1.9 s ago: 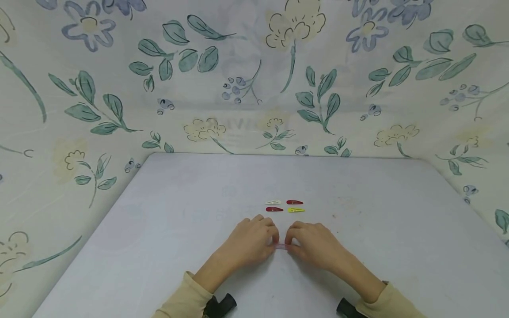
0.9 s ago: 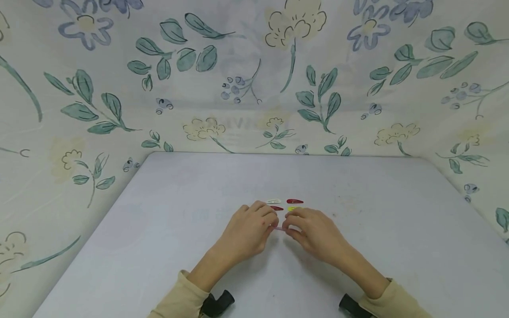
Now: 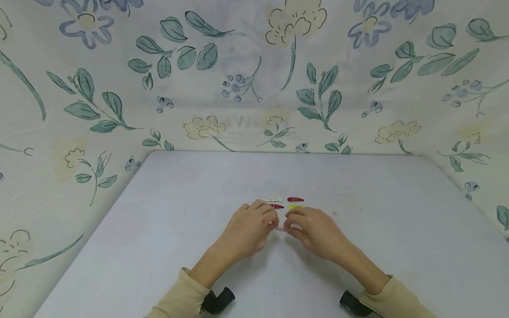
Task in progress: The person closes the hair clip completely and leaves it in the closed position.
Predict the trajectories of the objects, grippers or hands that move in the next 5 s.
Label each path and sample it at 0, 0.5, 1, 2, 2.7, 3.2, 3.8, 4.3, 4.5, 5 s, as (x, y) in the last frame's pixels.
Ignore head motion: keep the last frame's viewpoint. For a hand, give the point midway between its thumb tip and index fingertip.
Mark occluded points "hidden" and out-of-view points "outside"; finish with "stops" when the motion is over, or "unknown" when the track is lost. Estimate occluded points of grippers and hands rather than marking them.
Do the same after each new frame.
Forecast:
pink hair clip: (280, 229) (281, 227) (281, 223) (281, 217) (275, 205) (275, 209) (275, 211) stops
left hand: (260, 225) (261, 223) (261, 221) (264, 217) (259, 204) (258, 209) stops
right hand: (274, 230) (273, 229) (271, 225) (272, 217) (264, 207) (267, 211) stops

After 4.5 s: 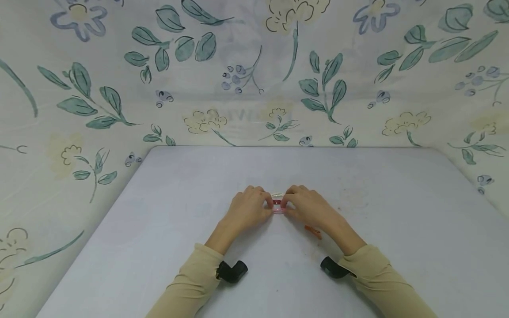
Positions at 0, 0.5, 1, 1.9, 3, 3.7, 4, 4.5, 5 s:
left hand: (258, 208) (258, 209) (258, 207) (266, 207) (292, 227) (293, 231) (292, 232) (290, 231) (288, 227)
right hand: (270, 210) (269, 210) (272, 209) (283, 210) (304, 233) (305, 233) (305, 233) (304, 232) (301, 228)

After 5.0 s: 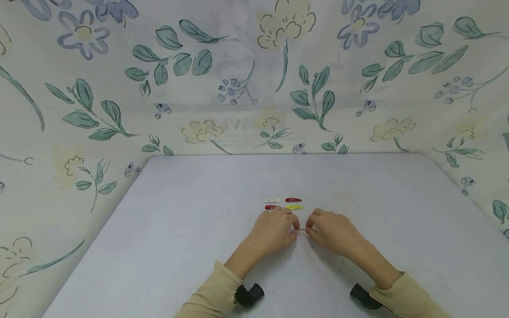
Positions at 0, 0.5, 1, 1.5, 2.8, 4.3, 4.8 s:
orange hair clip: (301, 230) (297, 224) (295, 220) (291, 217) (290, 226) (291, 220) (291, 221)
left hand: (282, 230) (279, 223) (277, 219) (270, 215) (273, 225) (271, 221) (272, 219)
right hand: (295, 231) (290, 225) (287, 220) (283, 220) stops

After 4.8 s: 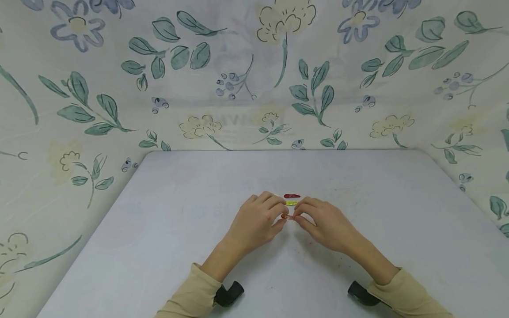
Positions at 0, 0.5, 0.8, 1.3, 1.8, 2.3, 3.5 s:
orange hair clip: (289, 217) (292, 216) (292, 209) (295, 200) (299, 199) (298, 205) (296, 211)
left hand: (271, 215) (274, 213) (276, 207) (277, 198) (280, 198) (281, 204) (279, 210)
right hand: (282, 219) (284, 218) (284, 209) (286, 201) (287, 200) (288, 205) (286, 211)

